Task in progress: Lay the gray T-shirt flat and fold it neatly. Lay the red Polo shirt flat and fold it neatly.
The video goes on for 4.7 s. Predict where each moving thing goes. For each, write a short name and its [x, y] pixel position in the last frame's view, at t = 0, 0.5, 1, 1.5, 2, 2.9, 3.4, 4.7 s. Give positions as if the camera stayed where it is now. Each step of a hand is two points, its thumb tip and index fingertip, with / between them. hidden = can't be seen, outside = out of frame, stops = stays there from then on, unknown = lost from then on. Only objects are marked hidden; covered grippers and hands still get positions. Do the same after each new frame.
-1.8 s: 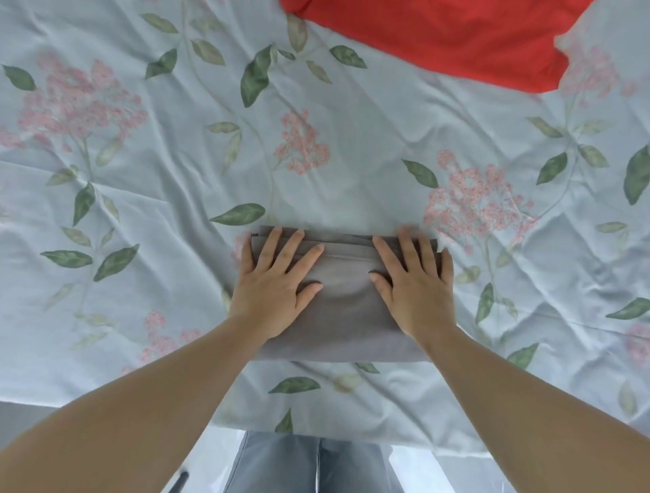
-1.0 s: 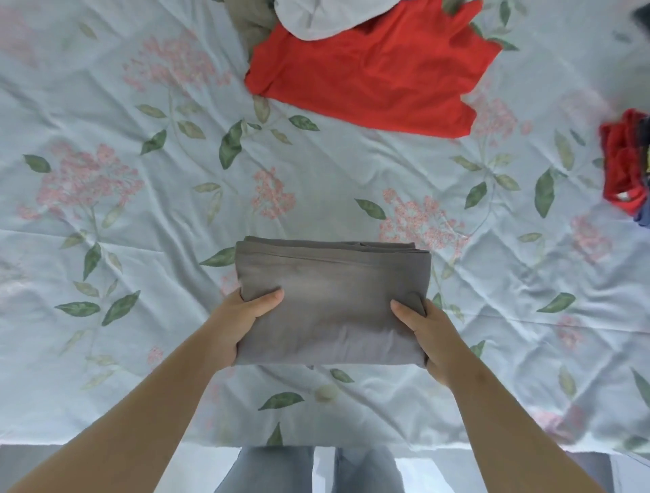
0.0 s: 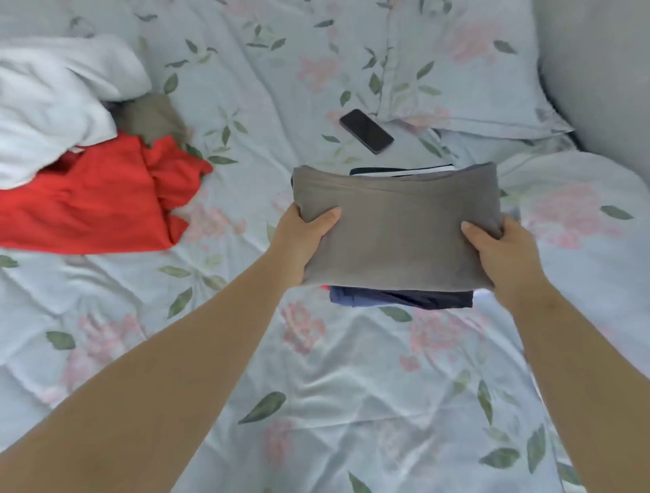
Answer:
gray T-shirt: [398, 230] [409, 223] [423, 214] stops
red polo shirt: [91, 198] [91, 198] [91, 198] [91, 198] [91, 198] [51, 258] outside outside
left hand: [339, 205]/[323, 203] [408, 218]/[398, 191] [406, 224]/[397, 205] [308, 246]/[311, 230] [95, 296]/[86, 270] [12, 305]/[31, 303] outside outside
right hand: [460, 222]/[467, 218] [424, 211]/[438, 188] [436, 210]/[446, 191] [359, 227]/[374, 209] [147, 260]/[160, 230] [23, 380]/[37, 388] outside outside

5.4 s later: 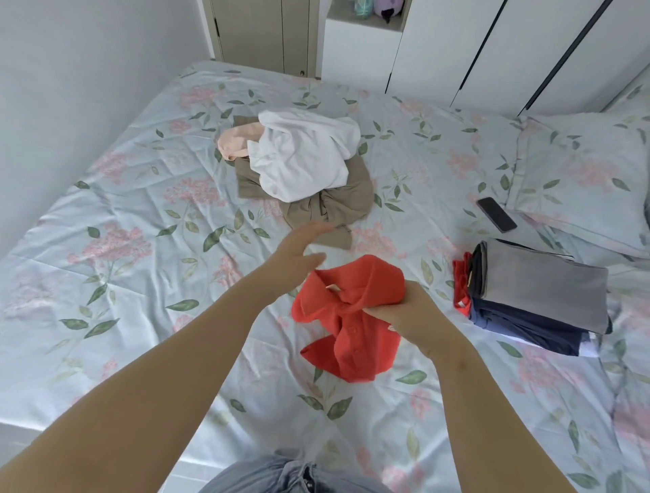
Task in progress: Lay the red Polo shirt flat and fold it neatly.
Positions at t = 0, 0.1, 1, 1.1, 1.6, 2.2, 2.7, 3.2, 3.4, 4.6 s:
red polo shirt: [352, 320] [356, 317] [359, 266] [364, 261] [272, 282] [116, 395] [280, 301] [299, 304] [303, 325] [295, 352]
left hand: [324, 252]/[334, 221] [338, 283]/[356, 248] [301, 205]/[283, 194] [299, 169]/[285, 170] [174, 157]/[154, 169] outside [250, 203]/[251, 206] [285, 226]/[285, 212] [327, 274]/[325, 260] [316, 301]/[315, 290]
right hand: [360, 302]/[365, 295] [370, 303]/[374, 298] [423, 200]/[445, 210] [431, 189]/[445, 201] [397, 169]/[400, 181] [296, 180]/[297, 214] [343, 226]/[344, 231] [345, 241]/[346, 238] [370, 271]/[372, 275] [392, 311]/[398, 313]

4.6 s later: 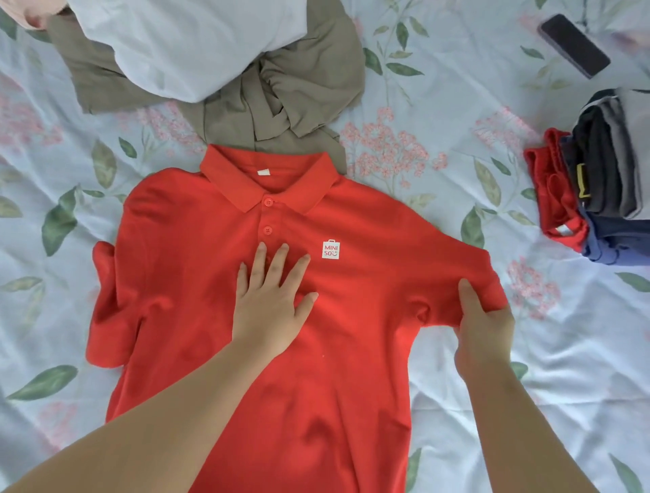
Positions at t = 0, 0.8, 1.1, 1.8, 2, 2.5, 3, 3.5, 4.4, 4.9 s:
red polo shirt: [295, 361] [257, 360] [241, 355] [253, 357] [248, 353] [266, 328] [263, 277] [257, 304] [264, 328] [282, 318]
left hand: [311, 294]/[301, 266] [127, 267]/[88, 262] [36, 263]/[38, 273] [45, 310]/[23, 292] [84, 251]/[61, 212] [201, 169]/[196, 173] [237, 169]/[209, 115] [273, 356]/[266, 317] outside/[250, 456] [121, 478]/[112, 484]
right hand: [459, 281]/[466, 279] [233, 276]/[243, 245] [236, 282]/[243, 251] [228, 281]/[242, 251] [279, 239]/[290, 221] [324, 179]/[333, 178] [305, 135]/[328, 109] [361, 343]/[373, 363] outside/[447, 461] [301, 482]/[311, 446]

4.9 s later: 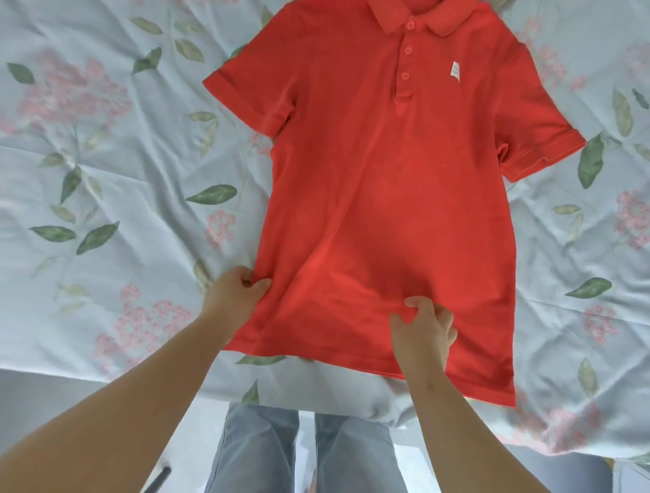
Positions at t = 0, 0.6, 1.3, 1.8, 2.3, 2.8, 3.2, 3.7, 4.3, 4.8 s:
red polo shirt: [386, 203] [378, 199] [365, 194] [372, 179] [392, 193] [394, 187] [405, 169] [402, 190] [420, 195] [321, 174]
left hand: [262, 276]/[253, 280] [250, 273]/[222, 269] [250, 86]/[231, 91] [247, 24]/outside [381, 116]/[368, 80] [418, 134]/[408, 94] [406, 97]/[395, 72] [462, 87]/[473, 87] [480, 86]/[473, 83] [310, 36]/[306, 33]
right hand: [398, 313]/[406, 295] [375, 259]/[392, 234] [353, 151]/[375, 126] [357, 146]/[377, 116] [533, 162]/[564, 178] [580, 124]/[587, 127] [579, 63]/[596, 50] [502, 171]/[512, 163] [479, 149]/[488, 144] [318, 173]/[313, 141]

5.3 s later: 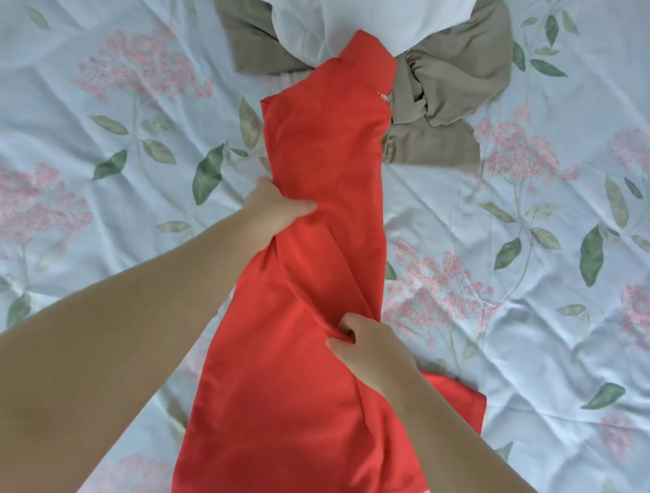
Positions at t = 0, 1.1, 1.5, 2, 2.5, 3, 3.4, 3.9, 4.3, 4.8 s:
red polo shirt: [310, 285] [298, 312] [299, 331] [300, 334] [305, 327] [300, 326] [296, 342] outside outside [275, 492]
left hand: [315, 198]/[284, 188] [216, 400]/[202, 382] [210, 448]/[213, 443] [228, 360]/[221, 373] [243, 296]/[233, 289] [217, 350]/[221, 361] [212, 448]/[213, 432] outside outside outside
right hand: [329, 331]/[342, 334] [327, 480]/[350, 441] [355, 491]/outside [355, 463]/[364, 476] [357, 412]/[357, 421] [362, 425]/[362, 444] [355, 479]/[356, 490] outside outside outside

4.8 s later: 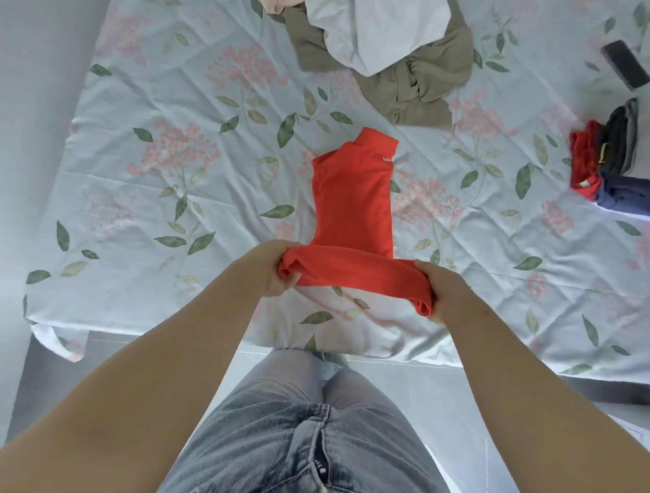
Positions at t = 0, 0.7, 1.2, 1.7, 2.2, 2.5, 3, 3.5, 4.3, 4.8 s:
red polo shirt: [352, 224] [351, 190] [350, 192] [360, 169] [377, 168] [377, 174] [371, 236] [359, 235] [358, 218] [358, 220]
left hand: [303, 254]/[297, 253] [311, 213]/[301, 209] [324, 241]/[317, 240] [316, 174]/[310, 181] [325, 106]/[324, 117] [325, 142]/[311, 140] [327, 129]/[324, 139] [330, 167]/[326, 169] [318, 182]/[306, 175] [345, 174]/[333, 177]
right hand: [409, 267]/[405, 267] [396, 224]/[398, 226] [381, 249]/[386, 245] [411, 194]/[419, 192] [441, 139]/[444, 125] [442, 165]/[449, 159] [462, 167]/[455, 173] [415, 182]/[413, 189] [403, 196]/[411, 196] [395, 190]/[403, 191]

